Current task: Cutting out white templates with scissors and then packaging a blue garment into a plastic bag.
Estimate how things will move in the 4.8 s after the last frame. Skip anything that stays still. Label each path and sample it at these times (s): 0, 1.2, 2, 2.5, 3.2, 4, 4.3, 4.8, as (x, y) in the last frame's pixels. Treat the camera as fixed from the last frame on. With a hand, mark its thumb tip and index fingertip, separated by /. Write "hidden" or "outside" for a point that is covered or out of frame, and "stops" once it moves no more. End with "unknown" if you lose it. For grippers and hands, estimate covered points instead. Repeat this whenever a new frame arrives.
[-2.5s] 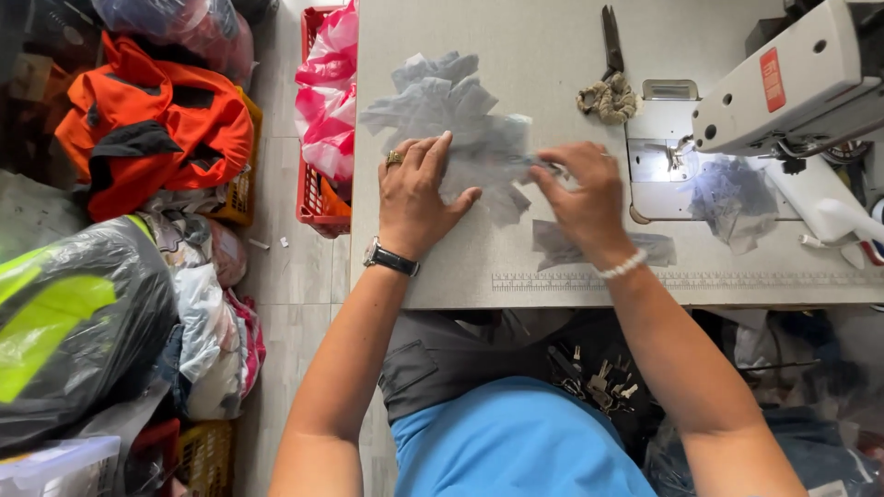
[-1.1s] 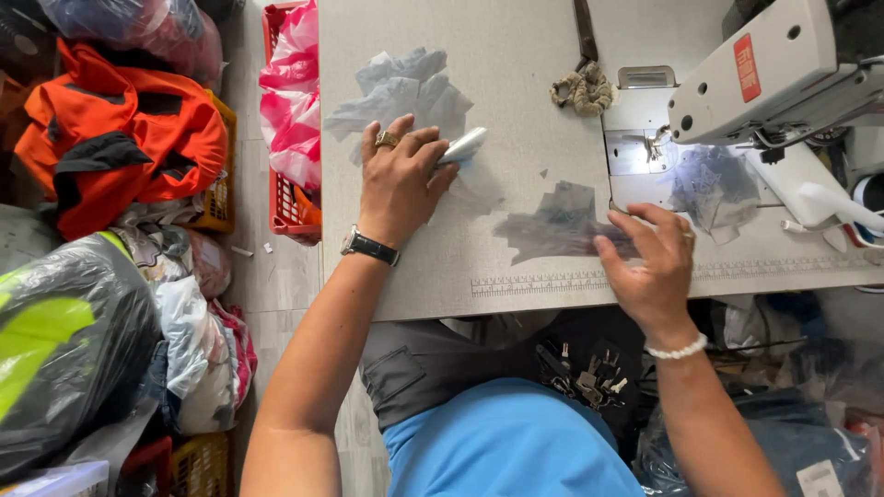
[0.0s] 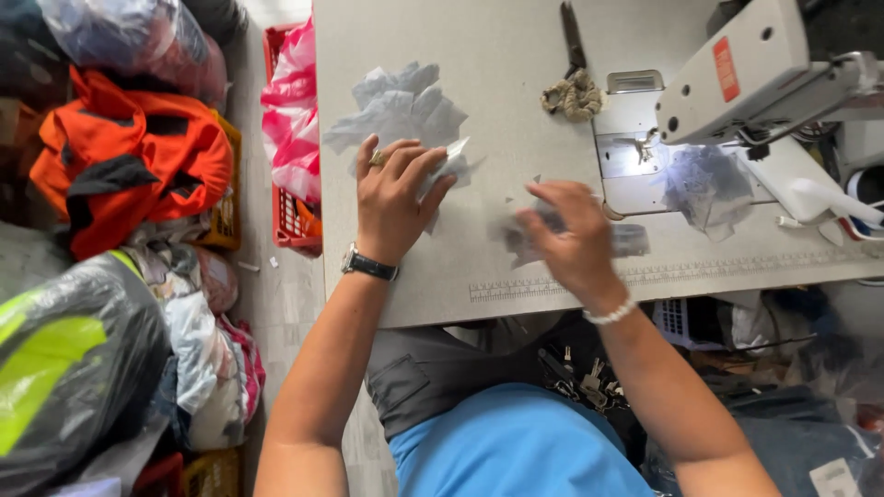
left hand: (451, 175)/(445, 154) (505, 233)/(486, 193) (425, 168)/(417, 155) (467, 189)/(455, 148) (433, 165)/(421, 159) (457, 203)/(426, 145) (443, 185)/(423, 151) (431, 177)/(425, 153)
right hand: (524, 208)/(528, 191) (492, 213)/(499, 208) (549, 207)/(565, 173) (554, 230)/(552, 216) (509, 179)/(512, 157) (545, 167)/(545, 163) (597, 214)/(598, 211) (591, 245)/(601, 226)

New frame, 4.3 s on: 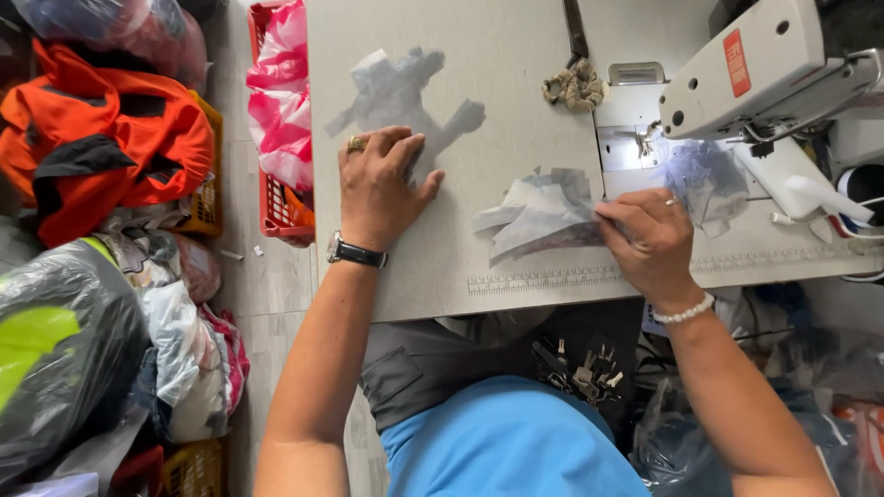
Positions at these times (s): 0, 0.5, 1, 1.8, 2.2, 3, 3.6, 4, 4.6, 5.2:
left hand: (442, 176)/(422, 140) (429, 168)/(423, 142) (478, 198)/(482, 177) (483, 203)/(485, 175) (427, 166)/(414, 143) (425, 161)/(393, 124) (509, 223)/(517, 189) (414, 150)/(411, 138) (485, 199)/(489, 193) (413, 149)/(392, 121)
right hand: (597, 210)/(599, 207) (591, 241)/(602, 222) (522, 206)/(524, 185) (522, 211)/(521, 199) (576, 224)/(576, 200) (586, 224)/(567, 202) (568, 223)/(553, 206) (577, 226)/(563, 194) (523, 218)/(536, 179) (567, 232)/(553, 199)

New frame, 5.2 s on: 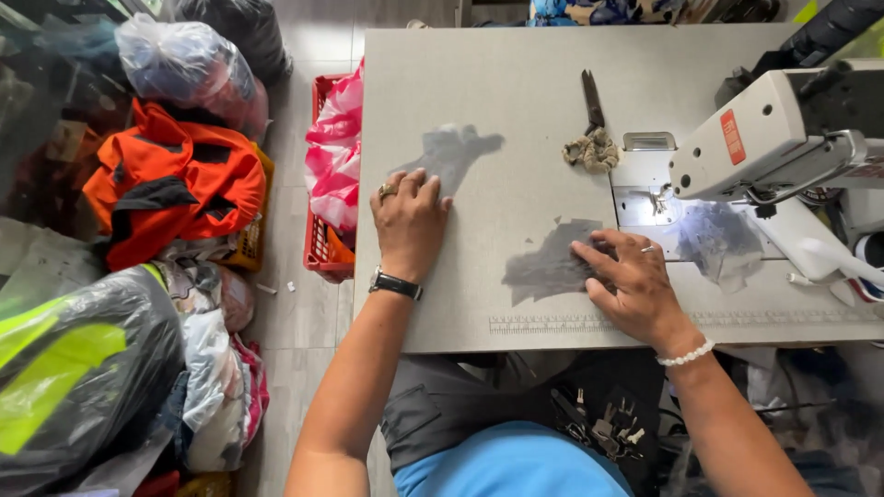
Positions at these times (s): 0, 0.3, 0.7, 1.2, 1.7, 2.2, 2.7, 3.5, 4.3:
stack of dark gray translucent strips: (564, 262) (564, 262) (564, 262) (564, 262) (564, 262) (564, 262) (564, 262) (623, 273) (752, 295)
bunch of light gray translucent strips: (449, 155) (486, 183) (493, 194) (498, 187) (500, 204) (526, 203) (528, 199) hidden hidden
bunch of bluish-gray translucent scraps: (720, 243) (720, 243) (720, 243) (720, 243) (720, 243) (720, 243) (720, 243) (720, 243) (699, 237)
left hand: (449, 199)/(432, 174) (461, 210)/(462, 209) (471, 224)/(473, 222) (474, 225)/(475, 224) (472, 224)/(475, 222) (511, 221)/(520, 217) (510, 221)/(515, 197) (595, 315)/(598, 243) (717, 306)/(738, 264)
right hand: (589, 280)/(576, 248) (562, 245)/(569, 217) (527, 205)/(527, 193) (524, 204)/(526, 193) (575, 198)/(576, 186) (603, 272)/(598, 258) (641, 259)/(649, 237) (678, 258)/(740, 216) (692, 211)/(701, 221)

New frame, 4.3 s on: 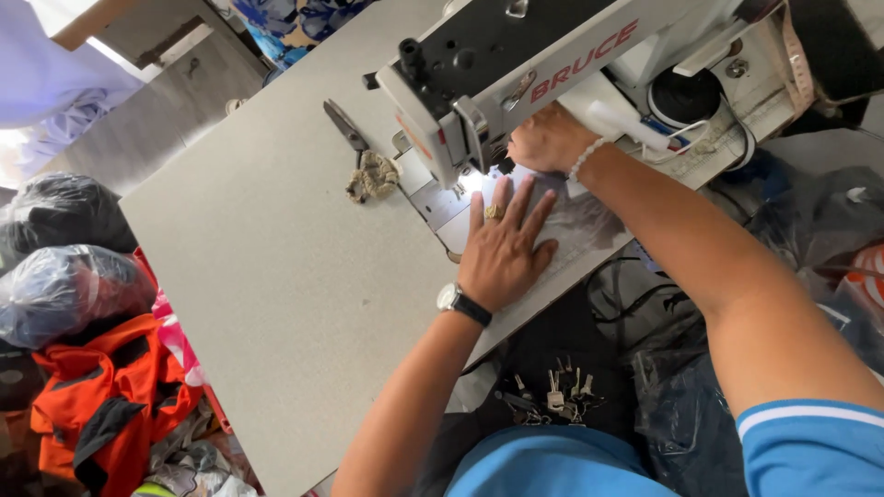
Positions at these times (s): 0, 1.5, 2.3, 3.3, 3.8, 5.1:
scissors with cloth-wrapped handles: (363, 157) (402, 255) (535, 220) stops
stack of dark gray translucent strips: (569, 221) (563, 195) stops
clear plastic bag: (718, 407) (718, 407) (718, 407) (754, 465) (379, 354) (327, 312)
blue garment with white tag: (725, 411) (725, 411) (725, 411) (749, 465) (392, 351) (327, 316)
left hand: (555, 244)/(550, 193) (438, 286)/(401, 244) (458, 373)/(425, 314) (489, 428)/(451, 365) outside/(378, 481) (228, 456)/(221, 444)
right hand: (512, 146)/(528, 147) (525, 268)/(520, 253) (593, 255)/(605, 231) (841, 379)/(853, 374) (482, 214)/(477, 171) (341, 317)/(322, 291)

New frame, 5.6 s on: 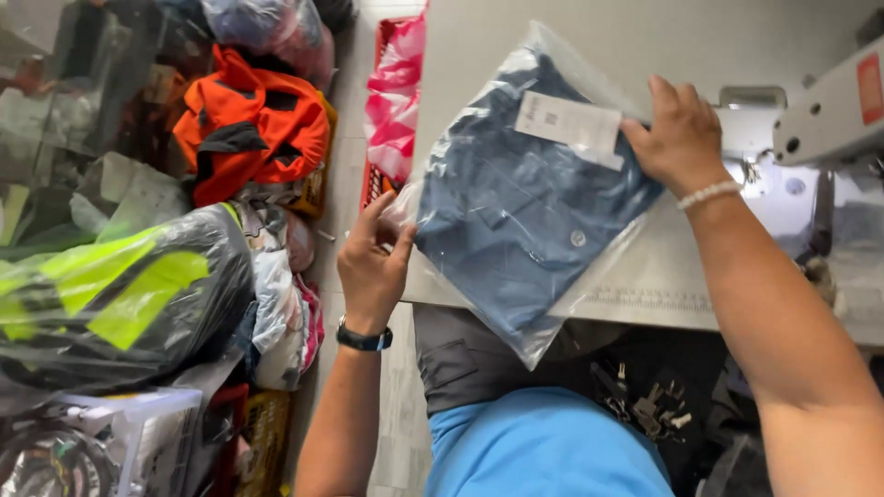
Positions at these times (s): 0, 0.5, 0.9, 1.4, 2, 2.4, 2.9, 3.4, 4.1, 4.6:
clear plastic bag: (532, 193) (554, 142) (542, 160) (548, 160) (559, 157) (560, 155) (555, 162) (550, 151) (559, 140) (500, 192)
blue garment with white tag: (532, 193) (555, 139) (544, 156) (552, 151) (563, 148) (563, 146) (560, 154) (555, 145) (560, 137) (499, 192)
left hand: (411, 223)/(385, 190) (519, 46)/(506, 9) (565, 302)/(560, 275) (556, 278)/(565, 272) (547, 254)/(552, 255) (520, 218)/(528, 212) (551, 262)/(571, 260) (565, 276)/(565, 241) (518, 221)/(534, 205) (534, 240)/(544, 203)
right hand: (623, 118)/(649, 76) (601, 259)/(613, 267) (619, 284)/(612, 269) (565, 274)/(566, 272) (572, 276)/(570, 284) (571, 286)/(570, 295) (586, 260)/(592, 261) (574, 231)/(604, 235) (590, 232)/(598, 208) (569, 226)/(566, 229)

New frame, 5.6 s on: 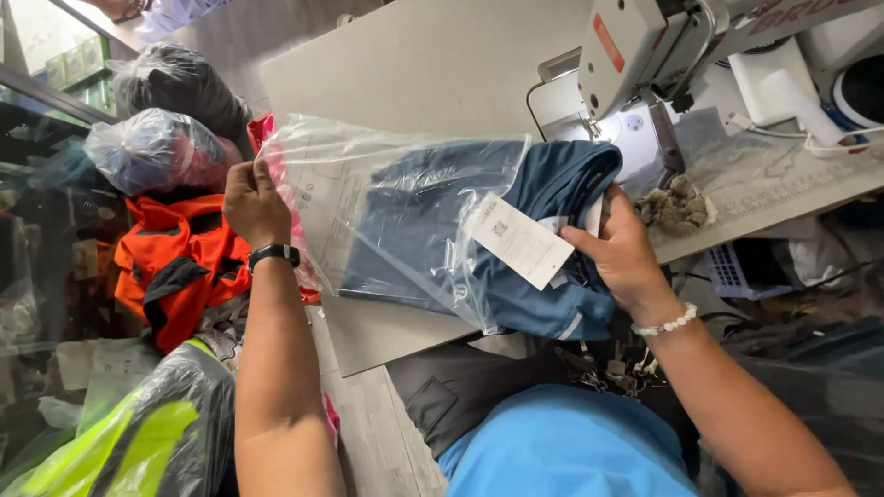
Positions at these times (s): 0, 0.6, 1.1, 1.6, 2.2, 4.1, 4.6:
clear plastic bag: (387, 214) (384, 190) (378, 177) (292, 147) stops
blue garment with white tag: (483, 235) (519, 232) (554, 225) (601, 214) (465, 240) hidden hidden
white paper sheet: hidden hidden hidden hidden (570, 195) (450, 189) (454, 192)
left hand: (258, 161)/(263, 168) (359, 155)/(341, 135) (399, 184)/(369, 145) (305, 182)/(296, 166) (369, 163)/(354, 171) unknown
right hand: (564, 232)/(600, 168) (610, 246)/(603, 232) unknown

